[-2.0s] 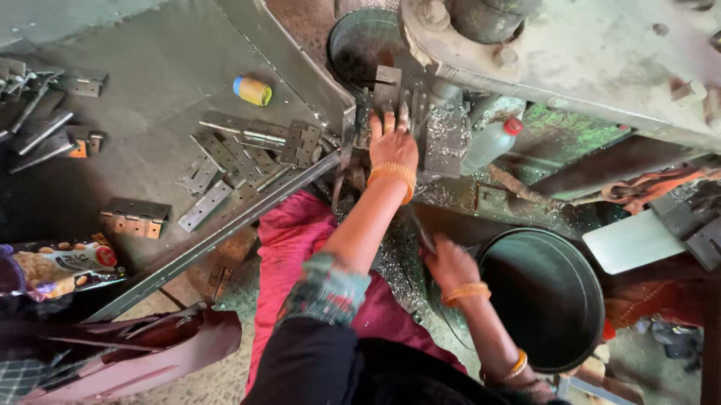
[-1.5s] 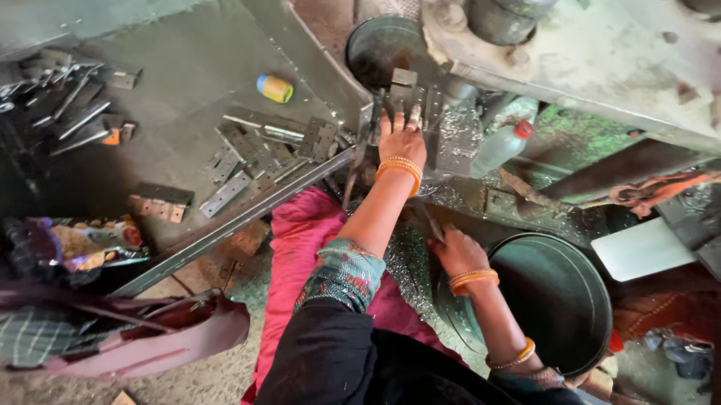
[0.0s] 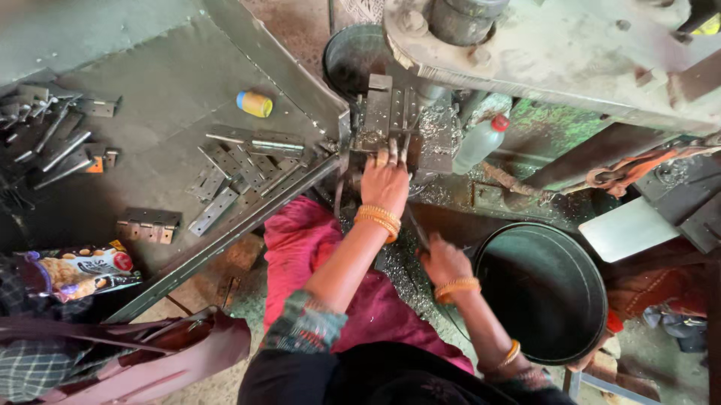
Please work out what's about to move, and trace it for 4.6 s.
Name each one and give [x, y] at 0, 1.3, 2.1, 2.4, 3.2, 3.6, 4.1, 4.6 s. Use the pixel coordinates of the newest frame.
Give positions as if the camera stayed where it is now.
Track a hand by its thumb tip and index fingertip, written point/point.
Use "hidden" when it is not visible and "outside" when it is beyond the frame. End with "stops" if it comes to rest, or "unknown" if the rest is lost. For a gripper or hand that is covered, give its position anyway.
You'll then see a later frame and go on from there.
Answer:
bent metal lever handle: [418, 230] [415, 231] [416, 217] [418, 214] [426, 224] [426, 221] [418, 232] [424, 229]
steel hinge: [398, 146] [400, 112] [389, 171] [406, 138] [406, 130] [408, 119] [405, 111] [413, 100]
left hand: [406, 170]/[401, 155] [401, 139]/[399, 134] [394, 192]/[401, 175] [413, 147]/[410, 137] [407, 158]/[402, 152] [407, 152]/[404, 147] [408, 137]/[404, 126] [414, 135]/[412, 129]

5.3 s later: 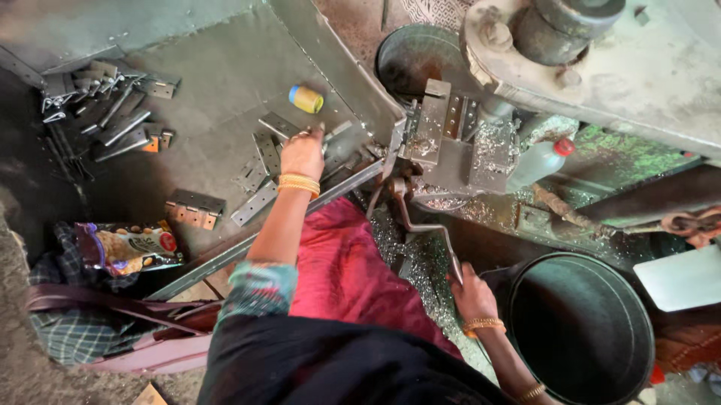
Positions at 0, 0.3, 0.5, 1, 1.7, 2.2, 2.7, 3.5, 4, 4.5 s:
bent metal lever handle: [448, 245] [445, 240] [446, 241] [457, 233] [448, 245] [457, 237] [453, 233] [461, 234] [458, 233] [448, 242]
steel hinge: [335, 135] [363, 152] [450, 151] [449, 153] [450, 131] [455, 120] [442, 160] [452, 146] [456, 131] [451, 124]
left hand: [316, 145]/[321, 131] [362, 165]/[363, 161] [450, 181]/[443, 164] [450, 179]/[445, 170] [446, 153]/[444, 148] [446, 146]/[447, 136] [442, 185]/[434, 166] [453, 170]/[446, 173] [453, 160]/[447, 157] [452, 149]/[449, 143]
right hand: [455, 275]/[465, 271] [449, 270]/[459, 265] [448, 267]/[460, 262] [461, 253]/[476, 243] [453, 264]/[464, 260] [451, 264]/[466, 264] [455, 259]/[469, 247] [454, 254]/[472, 244] [458, 262]/[472, 262] [454, 263]/[468, 263]

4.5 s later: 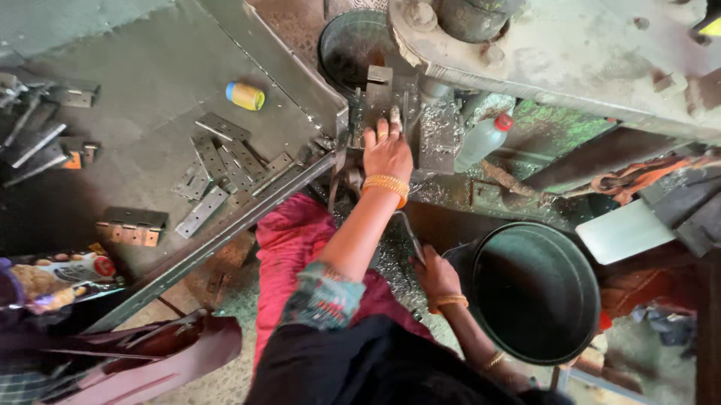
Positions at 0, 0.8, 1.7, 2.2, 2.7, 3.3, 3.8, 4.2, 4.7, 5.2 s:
bent metal lever handle: [410, 234] [409, 241] [408, 239] [410, 231] [413, 231] [413, 238] [413, 227] [414, 225] [415, 234] [422, 222]
steel hinge: [246, 161] [251, 168] [397, 159] [393, 130] [400, 123] [404, 111] [398, 157] [397, 145] [405, 127] [405, 113]
left hand: [404, 142]/[401, 136] [274, 170]/[254, 154] [397, 182]/[398, 169] [401, 157]/[395, 151] [402, 146]/[400, 140] [405, 131]/[402, 124] [403, 180]/[409, 167] [403, 176]/[395, 171] [408, 155]/[402, 148] [404, 142]/[402, 139]
right hand: [418, 254]/[431, 253] [417, 270]/[428, 263] [413, 267]/[423, 261] [416, 247]/[429, 242] [416, 250]/[426, 248] [420, 256]/[431, 250] [412, 245]/[426, 231] [413, 248]/[431, 236] [416, 252]/[430, 249] [418, 252]/[432, 250]

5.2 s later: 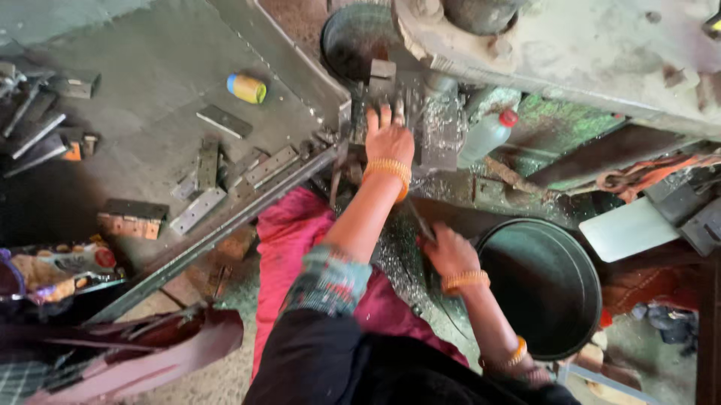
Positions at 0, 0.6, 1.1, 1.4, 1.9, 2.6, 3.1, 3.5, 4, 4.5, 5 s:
bent metal lever handle: [419, 219] [414, 233] [411, 232] [414, 222] [441, 199] [423, 214] [421, 224] [420, 223] [416, 237] [412, 224] [415, 224]
steel hinge: [207, 163] [207, 163] [186, 161] [235, 174] [363, 209] [400, 153] [402, 131] [400, 119] [405, 113] [398, 99] [402, 102]
left hand: [401, 139]/[399, 136] [400, 130]/[397, 118] [203, 167]/[199, 167] [209, 165]/[208, 165] [369, 209]/[367, 198] [397, 176]/[392, 172] [399, 153]/[395, 149] [399, 141]/[395, 139] [402, 130]/[400, 122] [399, 124]/[398, 112] [399, 133]/[396, 116]
right hand: [416, 250]/[430, 248] [421, 260]/[425, 254] [413, 268]/[424, 263] [419, 250]/[437, 238] [376, 229]/[372, 210] [434, 230]/[441, 222] [419, 247]/[434, 246] [417, 249]/[433, 248] [419, 254]/[434, 244] [418, 250]/[432, 249] [421, 250]/[432, 239]

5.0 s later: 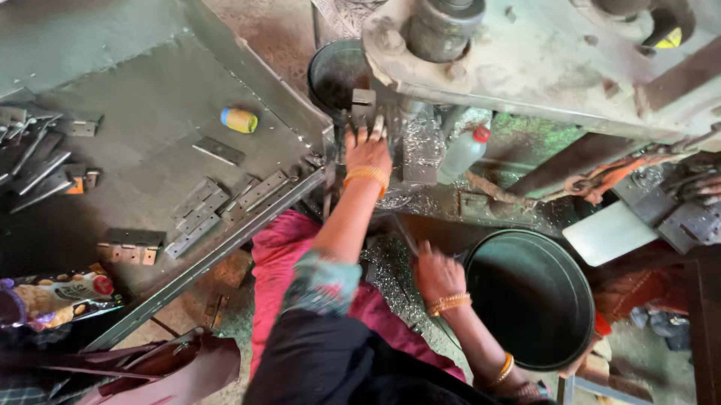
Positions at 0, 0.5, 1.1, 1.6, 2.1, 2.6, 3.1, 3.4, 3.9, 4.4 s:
steel hinge: [381, 121] [395, 137] [387, 135] [383, 133] [384, 126] hidden hidden hidden hidden hidden
steel hinge: [261, 190] [261, 190] [261, 190] [261, 190] [261, 190] [311, 176] [305, 170] [375, 143] [386, 139] [390, 134]
left hand: [385, 151]/[381, 136] [405, 152]/[398, 147] [387, 163]/[384, 160] [384, 153]/[381, 149] [383, 151]/[381, 146] [312, 186]/[310, 173] [292, 172]/[291, 166] [384, 159]/[379, 145] [392, 170]/[387, 169] [391, 158]/[389, 149]
right hand: [412, 260]/[422, 250] [404, 250]/[416, 235] [412, 256]/[424, 252] [409, 257]/[423, 254] [406, 261]/[422, 257] [409, 270]/[420, 264] [408, 268]/[420, 264] [401, 269]/[413, 263] [412, 256]/[424, 248] [410, 254]/[424, 253]

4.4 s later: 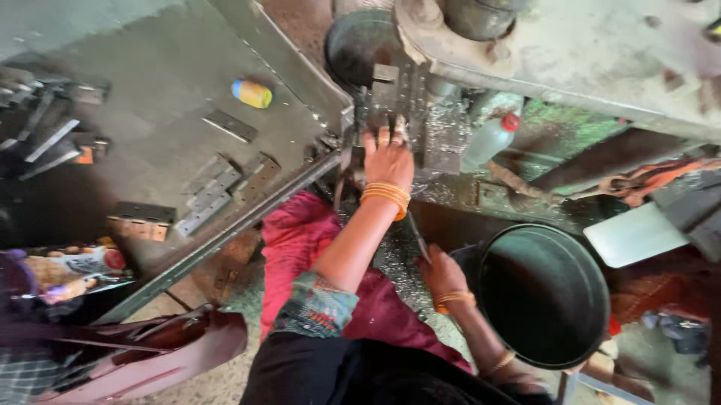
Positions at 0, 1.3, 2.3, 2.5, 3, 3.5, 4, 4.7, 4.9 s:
bent metal lever handle: [417, 234] [415, 235] [410, 227] [410, 235] [415, 225] [412, 235] [406, 231] [414, 236] [420, 219]
steel hinge: [403, 124] [422, 128] [392, 126] [397, 123] [395, 114] hidden hidden hidden hidden
steel hinge: [214, 189] [214, 189] [214, 189] [214, 189] [214, 189] [214, 189] [180, 172] [393, 153] [401, 139]
left hand: [402, 149]/[400, 139] [419, 161]/[421, 149] [395, 160]/[392, 152] [394, 148]/[390, 142] [395, 141]/[392, 133] [255, 167]/[251, 162] [192, 188]/[188, 173] [400, 177]/[390, 176] [404, 171]/[397, 170]

